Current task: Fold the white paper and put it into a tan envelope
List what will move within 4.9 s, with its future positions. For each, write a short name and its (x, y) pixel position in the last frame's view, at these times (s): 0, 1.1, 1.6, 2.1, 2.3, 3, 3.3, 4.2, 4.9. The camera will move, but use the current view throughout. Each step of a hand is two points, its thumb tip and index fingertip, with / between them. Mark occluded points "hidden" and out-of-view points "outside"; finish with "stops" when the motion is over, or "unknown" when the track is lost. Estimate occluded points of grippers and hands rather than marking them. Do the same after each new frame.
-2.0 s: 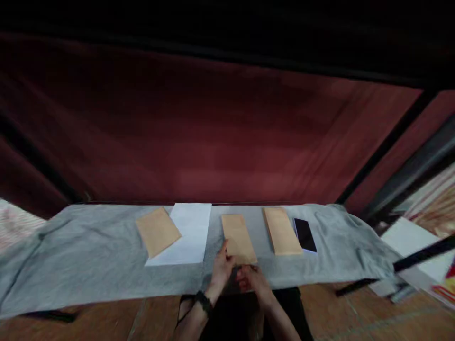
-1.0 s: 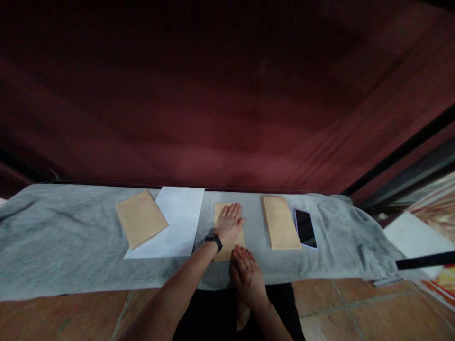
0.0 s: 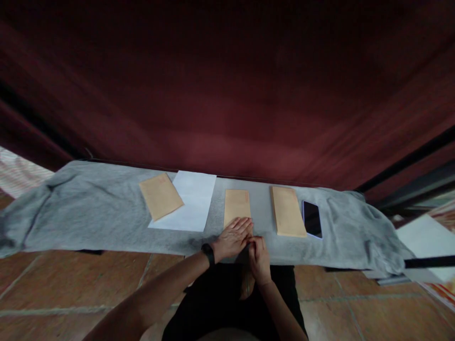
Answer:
left hand: (249, 241)/(253, 227) (246, 262)/(254, 243) (246, 260)/(253, 243) (244, 267)/(248, 248) (241, 267)/(245, 249) (251, 235)/(251, 220) (255, 218)/(251, 205) (241, 260)/(246, 240) (239, 265)/(244, 242)
right hand: (253, 246)/(247, 243) (237, 213)/(239, 201) (237, 224)/(237, 210) (240, 238)/(239, 223) (242, 244)/(241, 228) (244, 255)/(245, 239) (243, 254)/(246, 236) (246, 255)/(246, 238) (242, 254)/(245, 237)

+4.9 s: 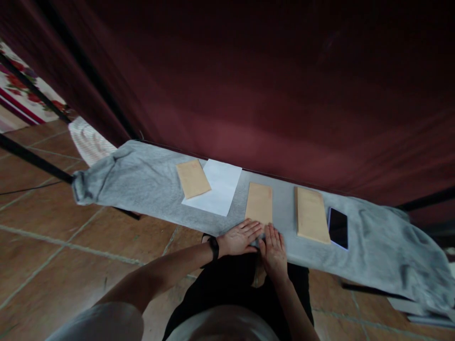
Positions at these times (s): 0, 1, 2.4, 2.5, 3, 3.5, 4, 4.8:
tan envelope: (259, 207) (278, 195) (266, 207) stops
left hand: (258, 252)/(264, 232) (256, 205)/(255, 187) (276, 207)/(275, 196) (276, 206)/(275, 194) (272, 214)/(275, 205) (262, 248)/(269, 228) unknown
right hand: (261, 243)/(266, 228) (286, 217)/(280, 212) (257, 237)/(264, 223) (258, 237)/(264, 222) (260, 238)/(265, 224) (261, 243)/(265, 229) (267, 246)/(275, 231) (265, 243)/(272, 230)

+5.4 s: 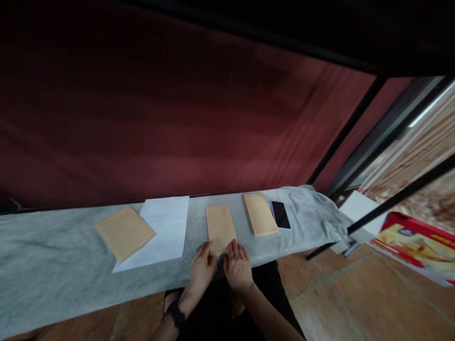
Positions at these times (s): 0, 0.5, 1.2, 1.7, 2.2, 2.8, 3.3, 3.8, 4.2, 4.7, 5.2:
tan envelope: (221, 228) (224, 216) (232, 227) (232, 229) (232, 227) (238, 221) (254, 207) (261, 216) stops
white paper sheet: (160, 230) (160, 230) (160, 230) (160, 230) (160, 230) (160, 230) (160, 230) (158, 230) (159, 230) (203, 240) (212, 238)
left hand: (212, 255)/(214, 243) (220, 237)/(211, 224) (226, 249)/(220, 234) (226, 251)/(225, 236) (225, 254)/(230, 246) (226, 248)/(229, 241) (242, 240)/(238, 227) (187, 259)/(175, 248) (165, 265)/(176, 251) (221, 272)/(228, 261) (185, 277)/(197, 257)
right hand: (227, 257)/(229, 244) (235, 242)/(230, 237) (233, 250)/(232, 253) (233, 253)/(232, 258) (236, 258)/(233, 247) (253, 254)/(252, 249) (260, 233)/(261, 234) (269, 232)/(267, 237) (265, 241)/(264, 243) (234, 249)/(232, 247) (232, 250)/(231, 245)

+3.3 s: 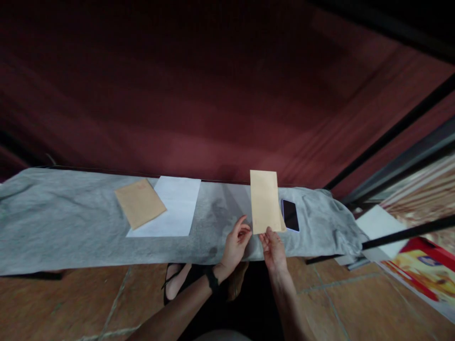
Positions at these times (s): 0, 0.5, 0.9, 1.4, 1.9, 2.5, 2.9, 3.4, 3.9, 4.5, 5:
tan envelope: (265, 202) (270, 212) stops
white paper sheet: (171, 206) (169, 206) (169, 207) (209, 225) (218, 224) (219, 224) (217, 222) (217, 220) (219, 213) (217, 217) (218, 217)
left hand: (250, 233)/(247, 219) (192, 239)/(182, 226) (172, 240)/(183, 229) (224, 259)/(232, 249) (189, 255)/(202, 239) (191, 246)/(202, 239) (188, 244)/(205, 233) (193, 228)/(196, 231) (196, 221)/(196, 226) (201, 220)/(204, 214) (216, 218)/(219, 206)
right hand: (268, 230)/(269, 231) (277, 230)/(274, 235) (271, 238)/(270, 239) (240, 240)/(237, 237) (237, 240)/(236, 235) (241, 243)/(239, 232) (239, 244)/(235, 230) (240, 231)/(238, 230) (238, 224)/(240, 218) (233, 220)/(235, 212) (218, 212)/(219, 204)

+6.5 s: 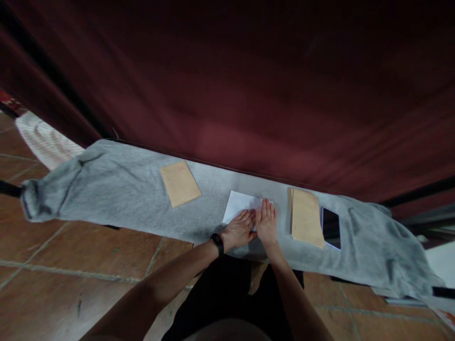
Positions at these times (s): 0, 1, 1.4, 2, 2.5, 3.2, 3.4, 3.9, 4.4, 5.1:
white paper sheet: (248, 211) (250, 212) (249, 211) (248, 211) (247, 212) (251, 212) (254, 212) (259, 211) (251, 213) (247, 212)
left hand: (257, 235)/(259, 217) (242, 208)/(241, 195) (253, 209)/(255, 197) (238, 207)/(236, 195) (237, 207)/(234, 194) (237, 209)/(231, 199) (242, 210)/(238, 201) (245, 215)/(240, 200) (231, 208)/(232, 192) (242, 212)/(243, 199)
right hand: (258, 213)/(261, 202) (256, 216)/(263, 205) (258, 216)/(262, 205) (254, 211)/(259, 201) (254, 211)/(263, 201) (265, 227)/(269, 214) (250, 232)/(258, 214) (275, 215)/(264, 205) (264, 227)/(258, 222) (250, 211)/(253, 200)

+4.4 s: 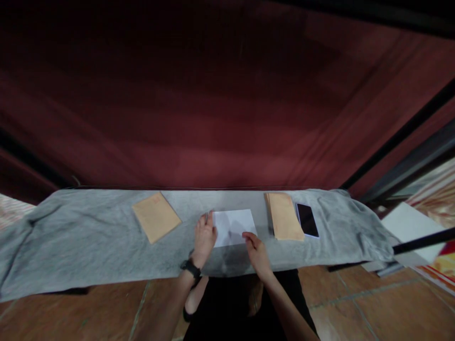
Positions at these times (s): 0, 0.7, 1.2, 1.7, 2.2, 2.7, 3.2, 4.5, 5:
white paper sheet: (233, 227) (231, 228) (230, 227) (231, 227) (231, 227) (231, 227) (230, 228) (228, 234) (233, 238)
left hand: (214, 228)/(212, 212) (226, 229)/(225, 216) (214, 228)/(210, 216) (237, 229)/(235, 216) (234, 234)/(230, 219) (232, 235)/(231, 220) (232, 241)/(234, 228) (212, 241)/(209, 241) (208, 250)/(211, 242)
right hand: (247, 237)/(242, 234) (233, 226)/(234, 214) (243, 225)/(248, 214) (244, 226)/(247, 215) (238, 225)/(238, 214) (235, 229)/(231, 220) (240, 230)/(243, 217) (258, 255)/(253, 237) (256, 261)/(244, 249)

